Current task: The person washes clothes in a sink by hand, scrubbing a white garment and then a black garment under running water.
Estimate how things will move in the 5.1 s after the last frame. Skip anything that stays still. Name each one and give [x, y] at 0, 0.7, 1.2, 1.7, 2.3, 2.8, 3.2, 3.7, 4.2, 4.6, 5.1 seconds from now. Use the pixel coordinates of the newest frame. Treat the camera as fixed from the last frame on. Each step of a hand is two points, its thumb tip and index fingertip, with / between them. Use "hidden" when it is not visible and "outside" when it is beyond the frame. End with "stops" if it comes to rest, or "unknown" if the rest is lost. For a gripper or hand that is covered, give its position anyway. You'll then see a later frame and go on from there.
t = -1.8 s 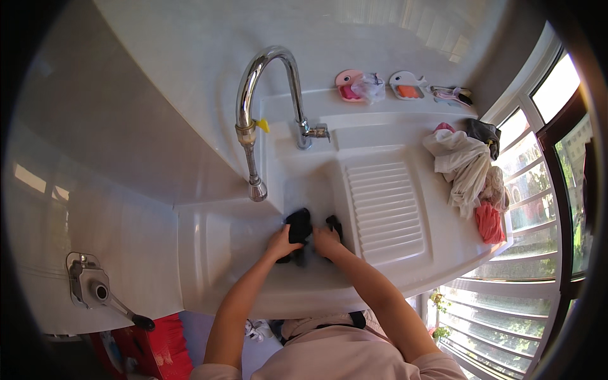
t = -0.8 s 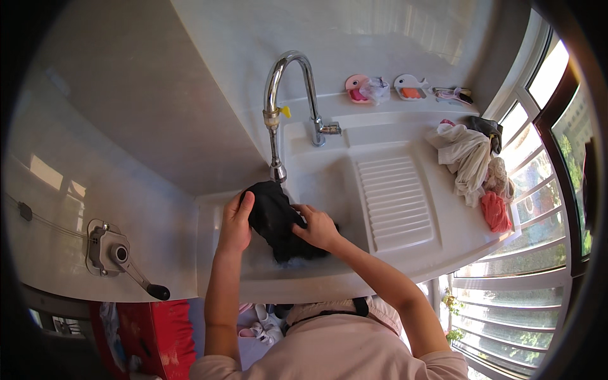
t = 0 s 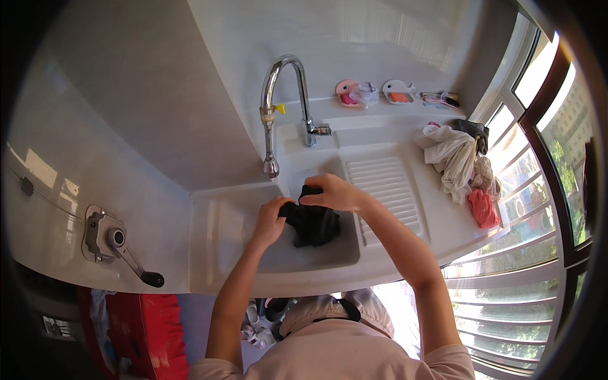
black garment: [312, 220] [288, 223] [291, 218] [296, 219] [297, 214] [280, 178] [284, 183] [301, 235] [313, 253] [304, 249] [306, 237]
left hand: [286, 208]/[287, 197] [217, 195]/[222, 186] [242, 242]/[246, 220] [242, 221]/[243, 210] [243, 230]/[235, 217] [193, 185]/[188, 181] [205, 198]/[206, 179] [286, 251]/[282, 247] [300, 239]/[299, 236] [289, 225]/[293, 226] [296, 215]/[305, 217]
right hand: [307, 198]/[314, 196] [332, 201]/[333, 208] [340, 158]/[334, 174] [345, 197]/[339, 166] [360, 166]/[363, 162] [368, 97]/[358, 107] [370, 118]/[352, 119] [316, 245]/[326, 245] [318, 223]/[313, 206] [311, 220]/[313, 210] [298, 208]/[306, 212]

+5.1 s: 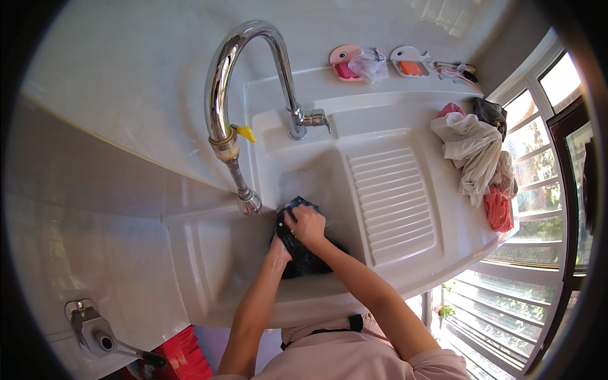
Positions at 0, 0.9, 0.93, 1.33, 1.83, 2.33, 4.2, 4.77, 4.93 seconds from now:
left hand: [287, 217]/[299, 218] [279, 219]/[294, 214] [281, 219]/[296, 215] [267, 241]/[262, 232] [271, 220]/[279, 222] [285, 226]/[295, 223] [282, 236]/[274, 233] [276, 215]/[291, 212] [287, 222]/[300, 219]
right hand: [290, 215]/[300, 218] [279, 236]/[289, 234] [282, 228]/[291, 228] [296, 215]/[294, 200] [310, 209]/[311, 203] [283, 216]/[295, 219] [304, 226]/[307, 213] [273, 251]/[282, 241] [269, 237]/[282, 237]

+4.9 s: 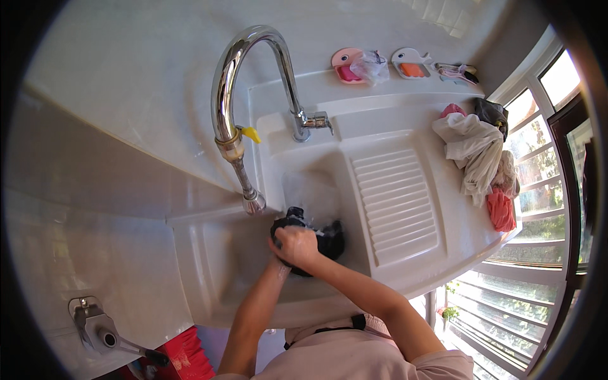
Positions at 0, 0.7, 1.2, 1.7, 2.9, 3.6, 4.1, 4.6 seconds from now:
black garment: [308, 241] [303, 246] [308, 248] [308, 248] [302, 253] [311, 248] [306, 237] [303, 251]
left hand: [291, 224]/[304, 221] [277, 244]/[269, 235] [293, 241]/[286, 231] [284, 220]/[293, 221] [292, 234]/[288, 229] [294, 218]/[309, 214] [270, 213]/[286, 211] [289, 236]/[284, 234]
right hand: [274, 237]/[286, 237] [282, 224]/[288, 211] [308, 226]/[309, 216] [302, 223]/[305, 219] [313, 219]/[314, 209] [286, 225]/[293, 223] [317, 197]/[323, 190] [310, 213]/[311, 209]

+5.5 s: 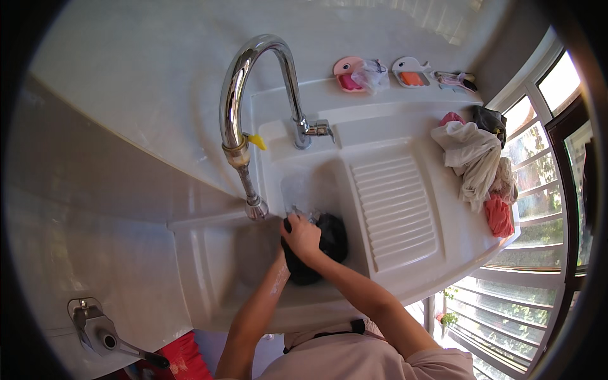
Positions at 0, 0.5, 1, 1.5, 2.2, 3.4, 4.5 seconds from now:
black garment: [313, 248] [297, 247] [304, 259] [306, 248] [313, 264] [305, 252] [308, 254]
left hand: [290, 229]/[301, 224] [270, 234]/[272, 232] [286, 239]/[286, 236] [291, 225]/[304, 222] [311, 252]/[322, 257] [287, 217]/[300, 215] [289, 245]/[288, 239]
right hand: [281, 227]/[291, 228] [304, 213]/[311, 201] [313, 235]/[312, 223] [275, 264]/[280, 254] [312, 230]/[320, 227] [285, 246]/[291, 237] [309, 222]/[313, 209]

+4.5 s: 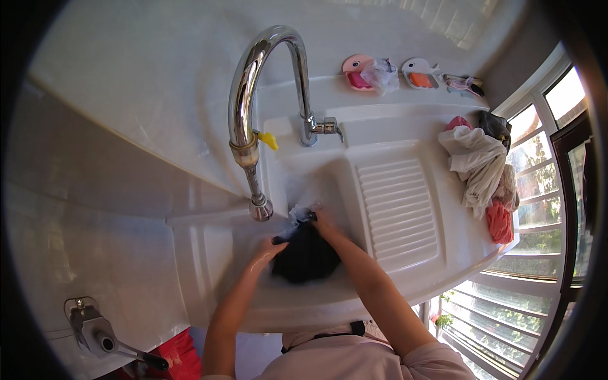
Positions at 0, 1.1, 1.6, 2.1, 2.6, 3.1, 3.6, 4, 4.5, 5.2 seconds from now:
left hand: [286, 243]/[285, 238] [281, 230]/[294, 231] [287, 256]/[278, 240] [284, 232]/[279, 231] [285, 225]/[299, 220] [276, 237]/[264, 227] [287, 231]/[285, 228] [290, 221]/[303, 218] [283, 229]/[292, 228] [291, 250]/[283, 245]
right hand: [306, 220]/[310, 206] [286, 220]/[296, 209] [303, 234]/[301, 224] [317, 219]/[317, 213] [275, 257]/[283, 251] [303, 231]/[307, 212] [310, 220]/[316, 216] [281, 259]/[289, 247] [306, 224]/[312, 213] [302, 221]/[301, 217]

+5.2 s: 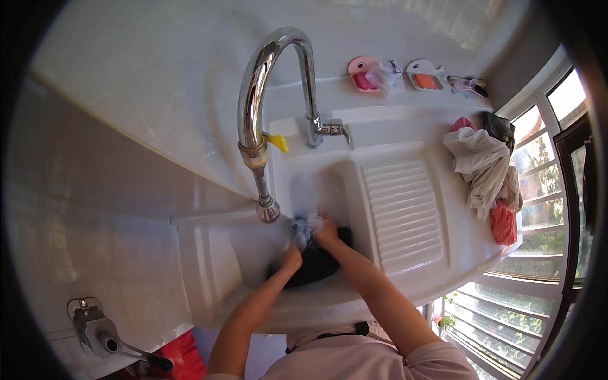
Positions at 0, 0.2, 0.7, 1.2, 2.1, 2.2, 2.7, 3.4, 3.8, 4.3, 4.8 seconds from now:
black garment: [311, 257] [312, 258] [321, 246] [321, 246] [322, 252] [322, 251] [313, 262] [307, 247] [308, 243] [310, 259] [314, 253]
left hand: [299, 251]/[292, 246] [291, 233]/[289, 232] [302, 229]/[312, 226] [294, 229]/[311, 219] [308, 254]/[301, 247] [309, 256]/[301, 248] [305, 247]/[296, 244] [285, 236]/[296, 233] [295, 230]/[296, 224] [299, 225]/[302, 226] [297, 224]/[308, 223]
right hand: [312, 223]/[311, 219] [314, 232]/[315, 226] [299, 240]/[304, 234] [317, 194]/[318, 197] [332, 232]/[338, 219] [330, 226]/[338, 214] [320, 235]/[320, 220] [275, 252]/[284, 249] [317, 212]/[322, 207] [318, 230]/[321, 222] [304, 220]/[311, 219]

